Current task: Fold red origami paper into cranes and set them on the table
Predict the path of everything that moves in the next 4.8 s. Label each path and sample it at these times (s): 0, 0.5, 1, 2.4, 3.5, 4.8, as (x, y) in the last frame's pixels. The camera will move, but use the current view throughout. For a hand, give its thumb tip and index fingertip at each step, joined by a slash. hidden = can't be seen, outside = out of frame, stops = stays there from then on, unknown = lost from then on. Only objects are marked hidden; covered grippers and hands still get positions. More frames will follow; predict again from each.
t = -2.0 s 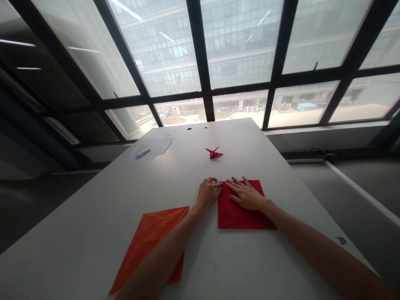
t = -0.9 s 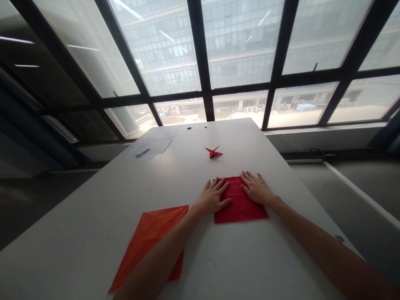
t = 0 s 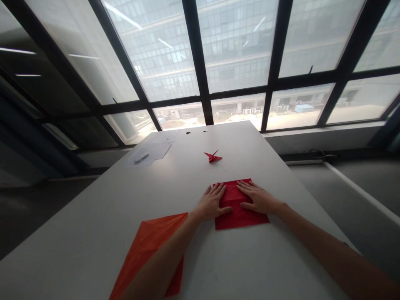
left hand: (232, 210)/(228, 186) (227, 201)/(228, 189) (222, 192)/(227, 189) (230, 202)/(225, 185) (226, 197)/(230, 188) (233, 204)/(238, 198)
right hand: (242, 206)/(236, 185) (243, 199)/(237, 192) (249, 188)/(247, 189) (239, 198)/(237, 185) (247, 187)/(244, 184) (246, 201)/(235, 197)

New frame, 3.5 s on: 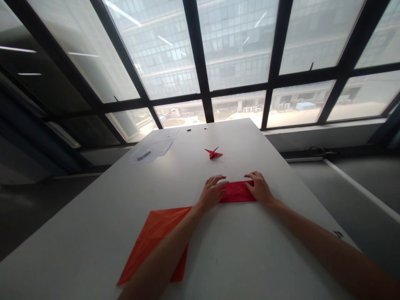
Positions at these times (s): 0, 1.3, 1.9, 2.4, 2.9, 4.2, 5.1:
red origami paper sheet: (237, 192) (236, 190) (234, 183) (231, 187) (235, 191) (237, 200) (234, 196)
left hand: (226, 191)/(229, 182) (232, 197)/(237, 191) (218, 183)/(220, 174) (213, 184)/(220, 175) (227, 196)/(231, 183) (228, 191)/(233, 196) (229, 194)/(231, 191)
right hand: (246, 181)/(243, 178) (245, 194)/(235, 190) (251, 181)/(242, 174) (250, 191)/(237, 192) (242, 190)/(237, 184) (241, 187)/(239, 191) (238, 195)/(236, 192)

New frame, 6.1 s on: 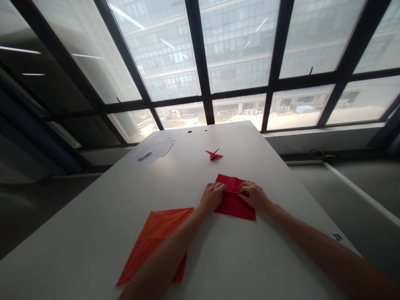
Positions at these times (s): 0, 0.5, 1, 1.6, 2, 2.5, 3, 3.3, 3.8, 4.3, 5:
left hand: (223, 192)/(227, 194) (233, 201)/(229, 195) (228, 199)/(231, 196) (229, 196)/(229, 192) (228, 194)/(230, 194) (227, 189)/(228, 191) (225, 185)/(225, 189) (225, 185)/(226, 188) (225, 184)/(225, 188) (226, 185)/(226, 188) (229, 190)/(229, 194)
right hand: (239, 194)/(240, 195) (237, 195)/(241, 197) (241, 191)/(235, 189) (240, 191)/(239, 190) (240, 191)/(238, 191) (240, 188)/(236, 185) (245, 179)/(243, 177) (249, 176)/(246, 176) (242, 183)/(237, 180) (241, 185)/(236, 184) (239, 189)/(232, 189)

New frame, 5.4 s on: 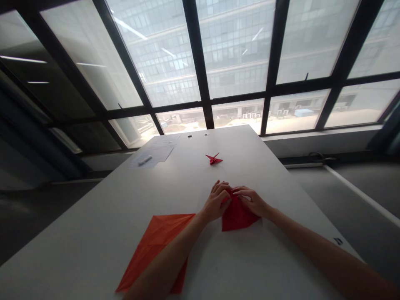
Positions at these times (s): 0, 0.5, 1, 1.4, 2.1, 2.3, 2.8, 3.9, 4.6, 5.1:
red origami paper sheet: (238, 210) (233, 206) (234, 204) (234, 196) (237, 202) (234, 199) stops
left hand: (231, 199)/(232, 200) (225, 193)/(227, 194) (233, 195)/(228, 180) (234, 198)/(227, 181) (238, 210)/(236, 191) (238, 207)/(233, 189) (235, 206)/(236, 190) (238, 207)/(234, 188) (239, 208)/(238, 189) (238, 210)/(239, 192)
right hand: (239, 195)/(232, 195) (240, 192)/(239, 193) (238, 189)/(240, 192) (238, 190)/(238, 188) (239, 195)/(235, 189) (238, 200)/(234, 198) (246, 193)/(236, 189) (236, 200)/(232, 188) stops

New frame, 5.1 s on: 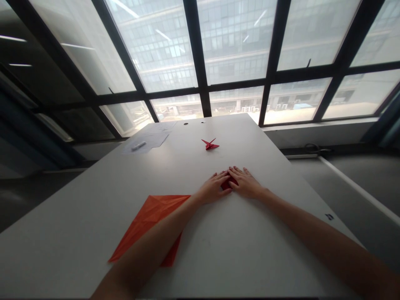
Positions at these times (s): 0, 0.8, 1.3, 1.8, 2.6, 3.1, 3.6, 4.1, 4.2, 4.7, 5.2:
left hand: (232, 191)/(233, 175) (232, 190)/(233, 180) (232, 190)/(234, 180) (229, 184)/(234, 181) (226, 182)/(229, 184) (223, 181)/(228, 175) (234, 191)/(237, 178) (223, 176)/(224, 171) (224, 178)/(224, 170) (227, 183)/(229, 173) (229, 187)/(229, 175)
right hand: (230, 183)/(227, 170) (232, 182)/(227, 170) (234, 180)/(229, 177) (230, 185)/(229, 185) (234, 179)/(234, 182) (238, 177)/(236, 178) (239, 174)/(237, 176) (236, 178)/(235, 173) (235, 179)/(234, 174) (236, 179)/(234, 175) (236, 182)/(233, 175)

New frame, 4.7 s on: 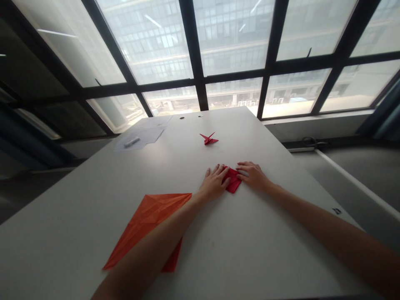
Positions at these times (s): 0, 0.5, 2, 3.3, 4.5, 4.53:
right hand: (238, 174)/(235, 169) (238, 177)/(234, 170) (238, 177)/(234, 170) (239, 178)/(234, 170) (237, 176)/(230, 175) (237, 176)/(230, 176)

